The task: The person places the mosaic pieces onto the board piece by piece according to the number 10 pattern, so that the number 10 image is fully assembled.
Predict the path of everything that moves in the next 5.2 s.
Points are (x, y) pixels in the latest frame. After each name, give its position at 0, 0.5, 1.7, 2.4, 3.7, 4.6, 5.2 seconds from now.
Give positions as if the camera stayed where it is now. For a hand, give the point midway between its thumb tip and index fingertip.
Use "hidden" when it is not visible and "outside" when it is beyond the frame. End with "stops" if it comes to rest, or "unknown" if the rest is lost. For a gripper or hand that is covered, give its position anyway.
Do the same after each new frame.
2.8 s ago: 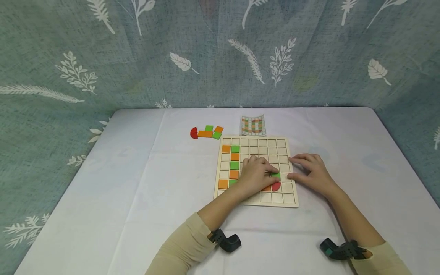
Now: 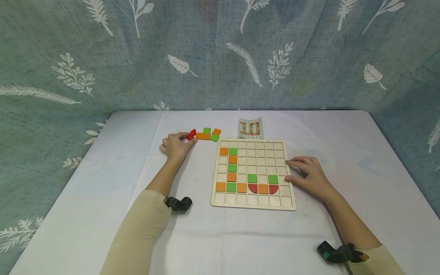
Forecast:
red quarter-circle tile: (190, 137) (188, 137) (194, 142) (217, 146) (252, 151) stops
left hand: (184, 137) (179, 138) (189, 143) (212, 147) (247, 151) (235, 146) (208, 138)

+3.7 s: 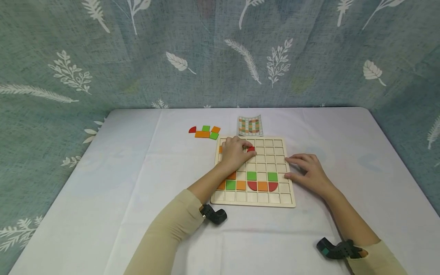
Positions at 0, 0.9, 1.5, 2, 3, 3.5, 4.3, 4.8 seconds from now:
red quarter-circle tile: (192, 130) (192, 130) (193, 129) (193, 129) (188, 135) (188, 137) (203, 141) (221, 141)
left hand: (246, 149) (234, 144) (207, 136) (186, 128) (182, 134) (180, 138) (194, 142) (212, 143)

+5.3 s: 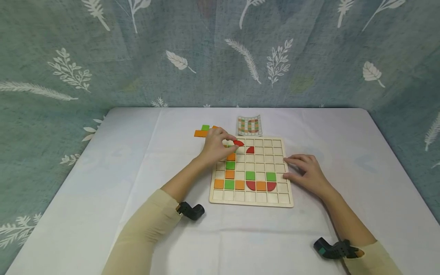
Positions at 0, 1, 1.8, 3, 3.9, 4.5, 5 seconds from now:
red quarter-circle tile: (239, 143) (264, 150) (268, 151) stops
orange square tile: (198, 133) (198, 133) (198, 133) hidden (199, 135) (202, 142) (216, 148)
left hand: (229, 144) (255, 149) (259, 149) (214, 132) (190, 135) (194, 143) (208, 148)

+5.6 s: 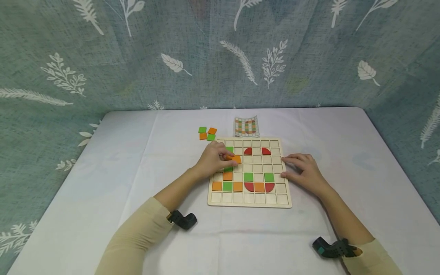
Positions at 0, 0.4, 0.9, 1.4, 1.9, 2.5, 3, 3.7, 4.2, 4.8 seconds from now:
orange square tile: (236, 160) (246, 167) stops
orange square tile: (203, 137) (203, 137) (203, 137) (203, 137) (203, 136) (203, 136) (199, 143) (209, 149) (225, 151) (245, 159)
left hand: (228, 161) (238, 166) (240, 167) (228, 157) (208, 143) (195, 136) (191, 143) (202, 150) (217, 153) (236, 161)

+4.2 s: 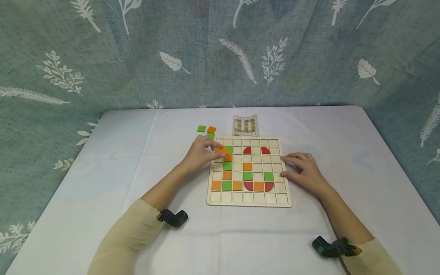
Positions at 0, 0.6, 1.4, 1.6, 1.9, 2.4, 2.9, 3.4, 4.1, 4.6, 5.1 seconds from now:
orange square tile: (224, 150) (245, 159) (264, 166) (265, 166) stops
left hand: (216, 152) (236, 160) (256, 167) (257, 167) (260, 167) (252, 161) (233, 148) (209, 138) (200, 136) (198, 141) (195, 144)

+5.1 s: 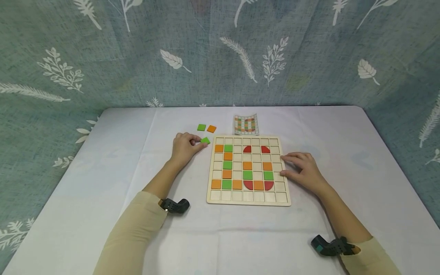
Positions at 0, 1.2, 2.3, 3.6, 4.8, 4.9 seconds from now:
green square tile: (205, 141) (236, 144) (260, 153) (266, 157) stops
left hand: (196, 143) (226, 146) (250, 154) (244, 147) (193, 127) (194, 126)

